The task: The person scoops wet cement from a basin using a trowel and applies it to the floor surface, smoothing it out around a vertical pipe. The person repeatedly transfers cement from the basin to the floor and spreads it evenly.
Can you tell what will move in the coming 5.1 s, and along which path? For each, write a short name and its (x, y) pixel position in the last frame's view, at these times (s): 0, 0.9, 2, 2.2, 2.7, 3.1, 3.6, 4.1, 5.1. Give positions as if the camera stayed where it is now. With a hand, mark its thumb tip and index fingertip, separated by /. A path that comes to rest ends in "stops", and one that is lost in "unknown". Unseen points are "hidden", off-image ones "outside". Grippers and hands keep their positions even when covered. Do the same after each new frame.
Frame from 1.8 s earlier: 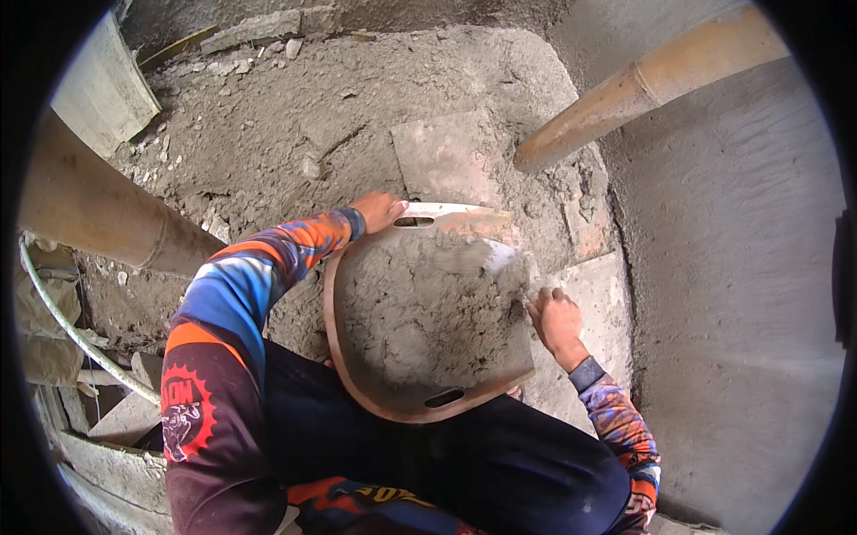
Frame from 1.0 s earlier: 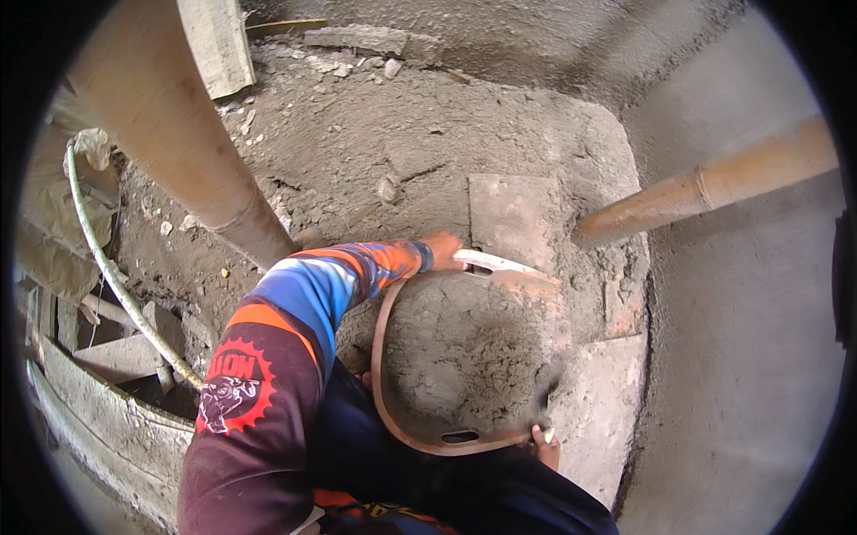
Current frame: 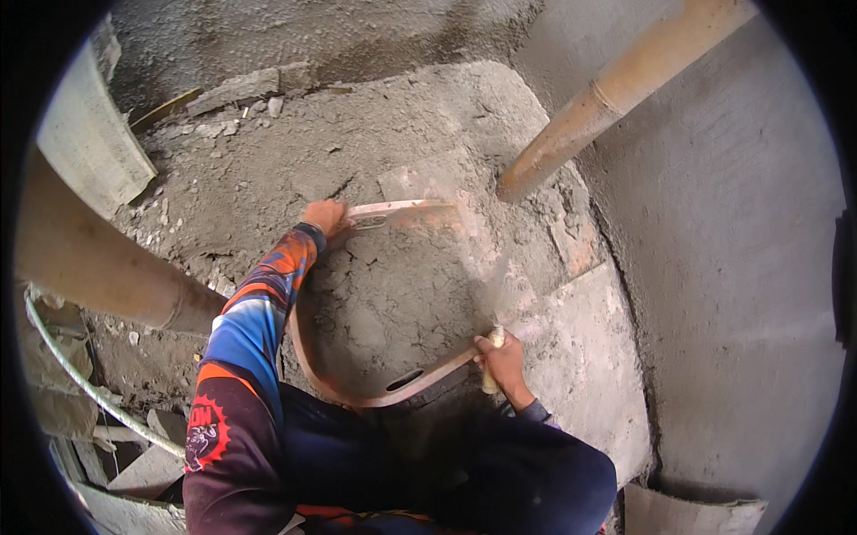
orange plastic basin of cement: (388, 304) (388, 298) (401, 287) (396, 285) (394, 289) (394, 288) (397, 287) (399, 285) (390, 287)
metal trowel with wooden handle: (494, 321) (530, 339) (582, 287) (564, 250) (558, 233) (564, 252) (566, 275) (536, 219) (558, 238)
left hand: (352, 223)/(338, 213) (328, 220)/(316, 213) (321, 228)/(310, 225) (313, 228)/(299, 225) (310, 230)/(296, 227) (321, 227)/(308, 224) (317, 216)/(304, 228) (313, 218)/(300, 230) (312, 231)/(292, 234)
right hand: (478, 338)/(482, 343) (517, 349)/(516, 351) (570, 300)/(574, 303) (554, 257)/(555, 260) (550, 232)/(552, 235) (559, 283)/(563, 277) (564, 293)/(561, 299) (533, 210)/(531, 213) (553, 248)/(550, 250)

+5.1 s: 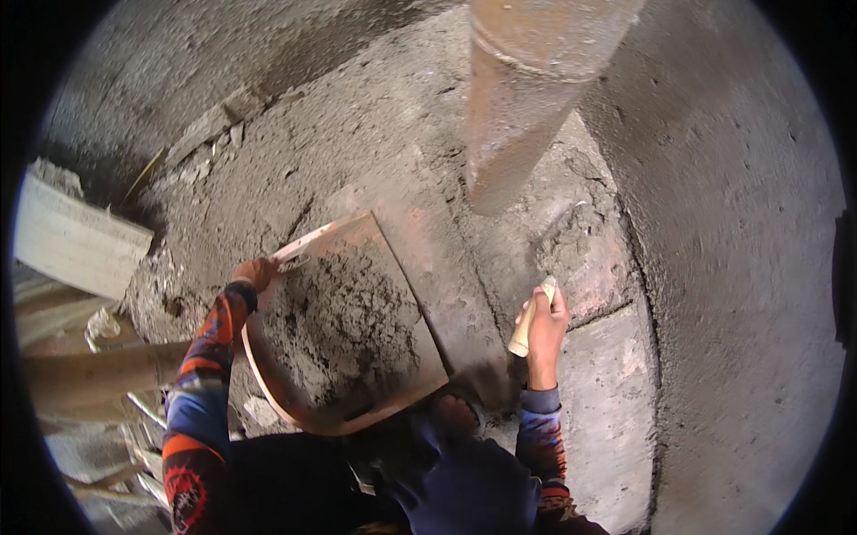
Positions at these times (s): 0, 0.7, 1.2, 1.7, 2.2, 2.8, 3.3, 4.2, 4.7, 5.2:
orange plastic basin of cement: (341, 326) (327, 343) (346, 326) stops
metal trowel with wooden handle: (552, 274) (354, 327) (413, 304) (498, 343) (634, 383) (630, 339) (619, 338) (593, 272) (642, 229) (631, 208)
left hand: (279, 264)/(269, 264) (266, 275)/(258, 280) (277, 263)/(271, 263) (271, 253)/(264, 243) (288, 245)/(289, 236) (300, 244)/(300, 236) (294, 255)/(292, 240) (287, 256)/(285, 238) (287, 257)/(283, 239) (289, 260)/(279, 250)
right hand: (540, 289)/(537, 291) (401, 363)/(387, 332) (441, 355)/(442, 326) (509, 400)/(525, 374) (618, 392)/(623, 391) (594, 353)/(600, 345) (598, 352)/(596, 339) (576, 282)/(577, 276) (645, 281)/(654, 264) (634, 250)/(641, 236)

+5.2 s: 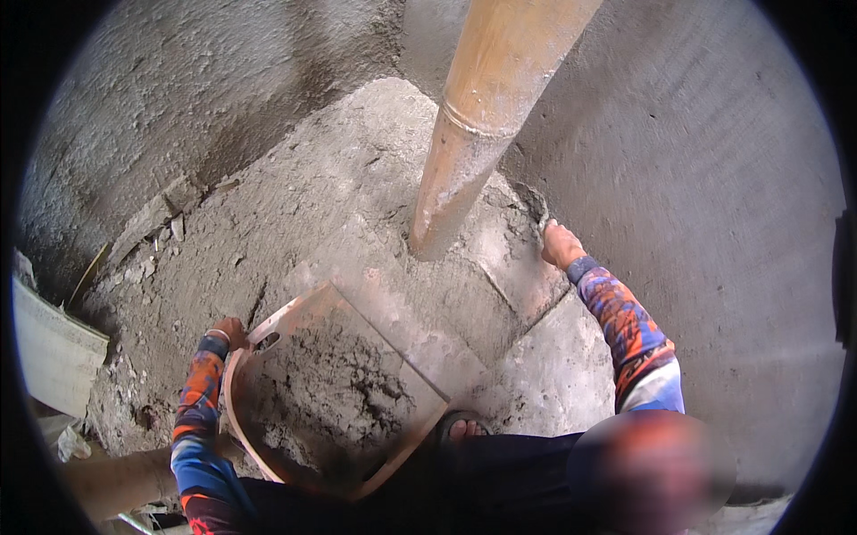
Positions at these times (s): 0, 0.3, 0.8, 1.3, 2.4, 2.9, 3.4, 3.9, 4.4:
metal trowel with wooden handle: (538, 214) (528, 247) (543, 301) (501, 243) (533, 298) (483, 269) (478, 249) (497, 242) (532, 257)
right hand: (551, 245)/(554, 233) (539, 277)/(542, 262) (531, 327)/(532, 328) (488, 255)/(492, 258) (527, 327)/(529, 328) (478, 293)/(484, 294) (468, 259)/(475, 263) (500, 269)/(505, 270) (539, 294)/(541, 293)

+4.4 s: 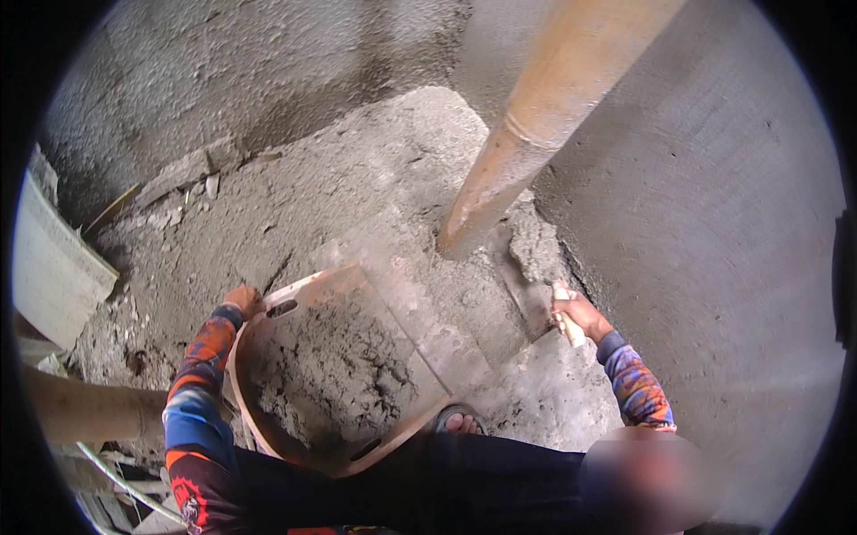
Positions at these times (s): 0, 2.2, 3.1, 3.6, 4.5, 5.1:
metal trowel with wooden handle: (552, 274) (446, 342) (425, 379) (387, 383) hidden hidden
left hand: (267, 308)/(259, 306) (289, 275)/(274, 284) (299, 266)/(284, 273) (312, 258)/(300, 262) (373, 226)/(364, 224) (364, 242)/(357, 241)
right hand: (553, 310)/(556, 309) (471, 374)/(476, 364) (428, 415)/(436, 396) (415, 423)/(410, 396) (348, 233)/(353, 227) (370, 271)/(378, 271)

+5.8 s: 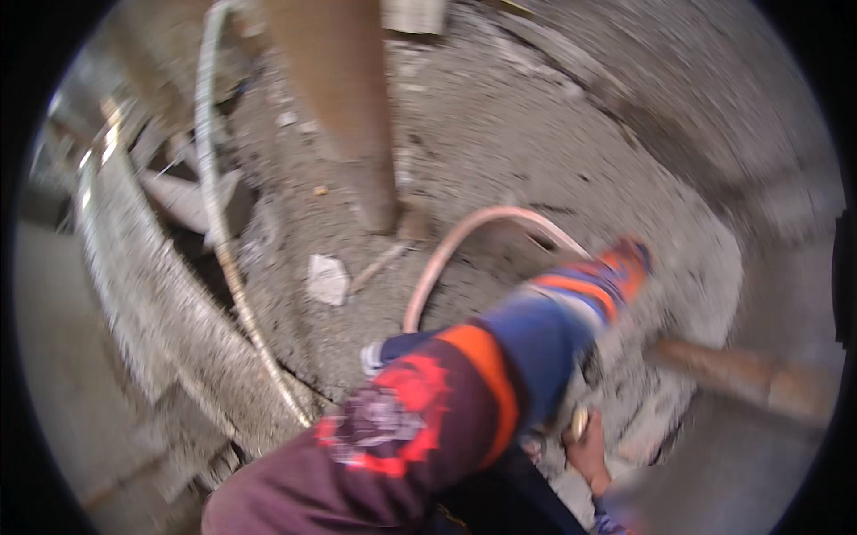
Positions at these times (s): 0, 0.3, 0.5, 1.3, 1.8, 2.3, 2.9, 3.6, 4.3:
metal trowel with wooden handle: (585, 395) (614, 355) (563, 384) (631, 347) (582, 354) (628, 347) (578, 365) (603, 371) (635, 452)
left hand: (649, 282)/(640, 269) (627, 243)/(609, 228) (619, 235)/(598, 219) (590, 222)/(570, 208) (540, 223)/(542, 217) (528, 217)/(524, 209) (522, 211)/(520, 208) (536, 215)/(520, 202) (523, 200)/(500, 192)
right hand: (566, 430)/(582, 412) (587, 426)/(604, 409) (548, 427)/(563, 412) (607, 419)/(619, 401) (571, 390)/(580, 385) (588, 381)/(596, 379) (552, 396)/(566, 393) (576, 419)/(583, 409) (623, 452)/(616, 449)

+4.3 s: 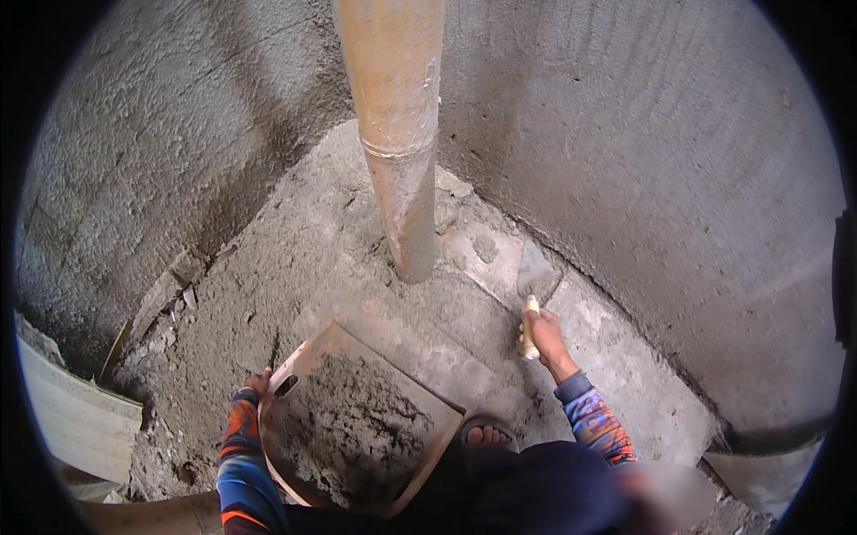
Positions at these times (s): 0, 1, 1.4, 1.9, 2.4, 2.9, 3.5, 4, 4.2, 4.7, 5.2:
metal trowel with wooden handle: (534, 289) (476, 270) (463, 246) (458, 249) (457, 246) (495, 278) (448, 343) (479, 323) (481, 325) (470, 331) (459, 333)
left hand: (270, 367)/(266, 380) (265, 370)/(263, 381) (264, 369)/(262, 379) (263, 369)/(262, 381) (270, 368)/(267, 379) (272, 364)/(269, 374) (268, 382)/(267, 386) stops
right hand: (527, 309)/(523, 315) (477, 289)/(471, 296) (462, 266)/(458, 273) (461, 264)/(459, 272) (465, 258)/(460, 266) (514, 304)/(505, 310) (470, 388)/(469, 384) (499, 335)/(499, 342) (508, 333)/(507, 340) (494, 336)/(489, 342) (490, 361)/(483, 361)

